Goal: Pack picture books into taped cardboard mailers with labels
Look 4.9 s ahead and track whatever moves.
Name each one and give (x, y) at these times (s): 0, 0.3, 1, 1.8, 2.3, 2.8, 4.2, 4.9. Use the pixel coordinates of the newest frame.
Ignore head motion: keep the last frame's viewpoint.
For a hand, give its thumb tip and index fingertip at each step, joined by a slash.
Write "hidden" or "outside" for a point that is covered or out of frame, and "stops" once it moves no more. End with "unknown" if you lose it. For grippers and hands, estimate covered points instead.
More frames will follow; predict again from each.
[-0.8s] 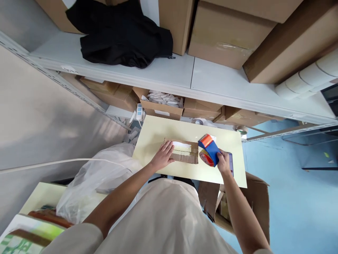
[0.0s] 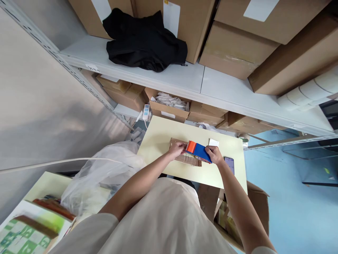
small cardboard mailer box: (185, 155) (185, 155) (185, 152) (182, 149) (180, 149) (178, 151) (179, 146) (177, 145)
blue and orange tape dispenser: (199, 151) (205, 154) (203, 156) (208, 156) (216, 161) (211, 163) (209, 166) (207, 163)
left hand: (187, 144)/(189, 148) (166, 141)/(166, 146) (168, 146)/(167, 142) (177, 161)/(183, 143) (193, 164)/(198, 152) (193, 167)/(197, 157) (168, 142)/(167, 142) (193, 144)/(194, 135)
right hand: (204, 148)/(210, 155) (210, 151)/(215, 158) (208, 154)/(212, 160) (213, 154)/(215, 161) (218, 158)/(220, 166) (202, 157)/(204, 160) unknown

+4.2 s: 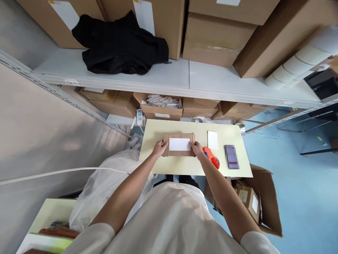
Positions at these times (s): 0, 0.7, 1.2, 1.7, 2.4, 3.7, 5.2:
small cardboard mailer box: (179, 145) (177, 143) (174, 148) (174, 148) (174, 148) (183, 144) (176, 135)
blue and orange tape dispenser: (211, 158) (210, 155) (216, 152) (216, 154) (213, 166) (201, 141) (198, 139)
left hand: (167, 143)/(166, 142) (193, 140)/(191, 130) (211, 141)/(206, 139) (216, 143)/(212, 147) (199, 144)/(194, 143) (193, 140)/(195, 131) (187, 143)/(184, 127)

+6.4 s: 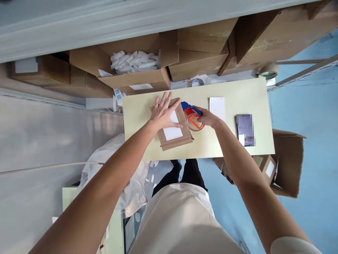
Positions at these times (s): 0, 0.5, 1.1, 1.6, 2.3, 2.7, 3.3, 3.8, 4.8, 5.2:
small cardboard mailer box: (172, 126) (173, 125) (157, 121) (159, 122) (166, 126) (164, 127) (166, 126) (167, 137) (173, 131) (170, 131)
blue and orange tape dispenser: (194, 117) (203, 156) (188, 118) (173, 154) hidden outside outside stops
left hand: (180, 128)/(176, 99) (181, 126)/(176, 100) (179, 127)/(174, 106) (178, 126)/(174, 106) (158, 135)/(147, 117) (150, 140)/(139, 129) (154, 151)/(147, 134) (145, 145)/(145, 147) (162, 144)/(161, 134) (198, 128)/(199, 123)
right hand: (199, 121)/(194, 106) (207, 162)/(202, 143) (195, 121)/(188, 108) (181, 154)/(172, 138) unknown

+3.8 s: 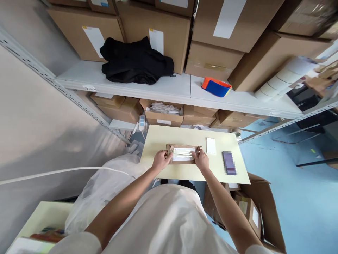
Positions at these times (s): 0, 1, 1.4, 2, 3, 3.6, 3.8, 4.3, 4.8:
white adhesive label: (211, 145) (211, 145) (211, 145) (211, 145) (217, 139) (216, 134) (216, 138) (210, 139) (210, 139)
left hand: (172, 154)/(169, 157) (184, 155)/(183, 149) (205, 149)/(205, 147) (211, 154)/(209, 151) (215, 144)/(210, 139) (214, 136)/(211, 126) (217, 143)/(222, 137) (215, 138)/(212, 141) (213, 137)/(210, 138)
right hand: (194, 152)/(197, 151) (206, 156)/(205, 150) (214, 155)/(211, 149) (216, 153)/(212, 155) (218, 147)/(215, 147) (217, 142)/(214, 143) (217, 142)/(216, 145) (215, 142)/(213, 145) (213, 146)/(211, 146)

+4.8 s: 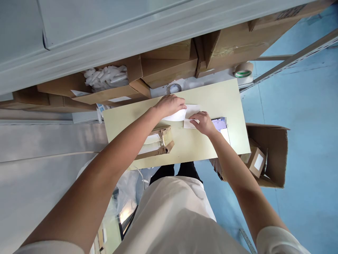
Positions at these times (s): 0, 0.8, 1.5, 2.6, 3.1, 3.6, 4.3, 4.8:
white adhesive label: (182, 113) (158, 152) (84, 209) (69, 236) (71, 232) (74, 223) (87, 216) (115, 194)
white label backing paper: hidden hidden hidden hidden hidden hidden (73, 213) (90, 194)
left hand: (185, 108)/(181, 110) (153, 147)/(153, 132) (75, 233)/(90, 209) outside/(90, 241) (75, 251)/(91, 241) (75, 247)/(85, 241) (63, 218)/(73, 214) (65, 202)/(81, 193)
right hand: (191, 121)/(189, 120) (165, 157)/(169, 136) (92, 223)/(71, 223) (79, 252)/(74, 247) (81, 252)/(79, 245) (82, 248)/(95, 231) (95, 235)/(113, 220) (137, 207)/(150, 192)

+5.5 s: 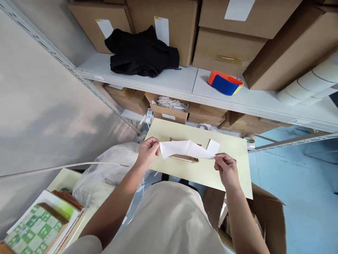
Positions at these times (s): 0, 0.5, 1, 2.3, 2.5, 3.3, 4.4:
white adhesive label: (200, 151) (209, 153) (191, 147) (185, 150) stops
white label backing paper: (173, 148) (171, 108) hidden hidden hidden hidden hidden
left hand: (159, 144)/(159, 147) (163, 107)/(165, 108) (187, 156)/(186, 143) (174, 147)/(173, 141) (175, 147)/(174, 143) (175, 165)/(180, 152) (174, 139)/(173, 138)
right hand: (216, 157)/(216, 158) (218, 161)/(218, 163) (198, 153)/(198, 156) (194, 152)/(197, 148) (194, 152)/(195, 148) (186, 164)/(190, 151) (195, 157)/(200, 153)

